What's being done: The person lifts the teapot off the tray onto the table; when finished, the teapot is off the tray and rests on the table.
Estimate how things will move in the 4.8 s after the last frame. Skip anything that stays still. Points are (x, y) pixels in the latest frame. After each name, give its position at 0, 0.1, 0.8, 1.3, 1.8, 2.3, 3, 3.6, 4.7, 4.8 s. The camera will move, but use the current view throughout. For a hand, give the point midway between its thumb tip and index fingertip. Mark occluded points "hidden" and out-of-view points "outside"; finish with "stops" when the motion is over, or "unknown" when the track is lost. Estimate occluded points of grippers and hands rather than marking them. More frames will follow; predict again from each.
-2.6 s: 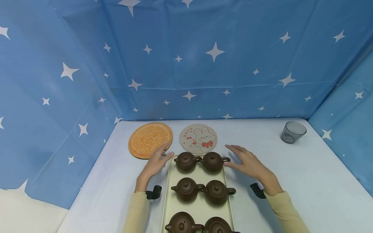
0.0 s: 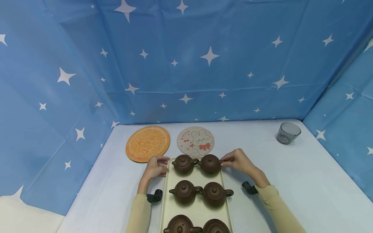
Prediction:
brown clay teapot: (210, 164) (210, 165) (215, 162) (226, 159) (245, 155) (259, 155) (267, 156) (269, 156) stops
right hand: (223, 165) (223, 165) (228, 162) (240, 158) (260, 154) (275, 154) (283, 155) (285, 155) (285, 152) (283, 152)

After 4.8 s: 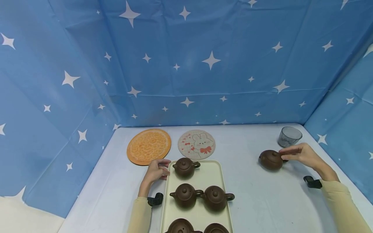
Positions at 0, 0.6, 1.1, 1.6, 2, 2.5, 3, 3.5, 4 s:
right hand: (284, 155) (267, 148) (238, 153) (216, 159) (203, 162) (198, 165) stops

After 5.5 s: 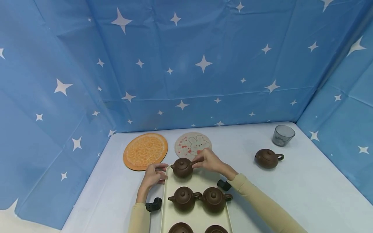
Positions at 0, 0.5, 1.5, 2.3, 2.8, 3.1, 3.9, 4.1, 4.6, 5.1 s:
brown clay teapot: (182, 168) (189, 160) (207, 155) (224, 157) (227, 160) (228, 161) (228, 164) stops
right hand: (194, 167) (201, 159) (221, 155) (237, 156) (242, 159) (242, 160) stops

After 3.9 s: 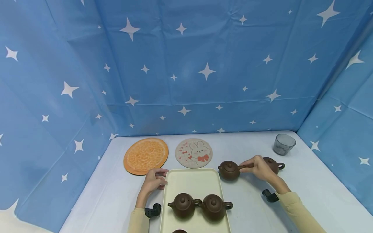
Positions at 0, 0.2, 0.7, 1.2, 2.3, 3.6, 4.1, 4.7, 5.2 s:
right hand: (243, 170) (242, 170) (243, 171) (243, 169) (234, 171) (227, 198) (226, 205) stops

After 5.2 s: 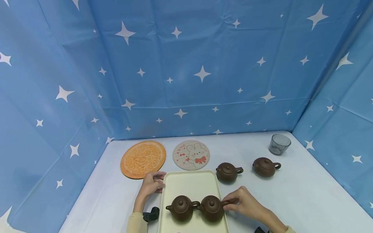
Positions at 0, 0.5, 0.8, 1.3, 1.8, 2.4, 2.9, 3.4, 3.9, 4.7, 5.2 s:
brown clay teapot: (212, 208) (212, 209) (213, 208) (219, 203) (233, 198) (256, 193) (271, 192) (277, 193) stops
right hand: (225, 207) (226, 207) (226, 205) (233, 200) (247, 195) (270, 191) (286, 190) (292, 191) stops

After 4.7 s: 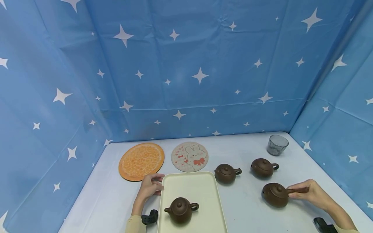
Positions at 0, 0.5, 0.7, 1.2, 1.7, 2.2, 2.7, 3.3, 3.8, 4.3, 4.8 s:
right hand: (291, 194) (290, 193) (290, 190) (272, 180) (234, 184) (209, 192) (196, 200) (192, 205) (191, 209) (192, 208) (194, 205)

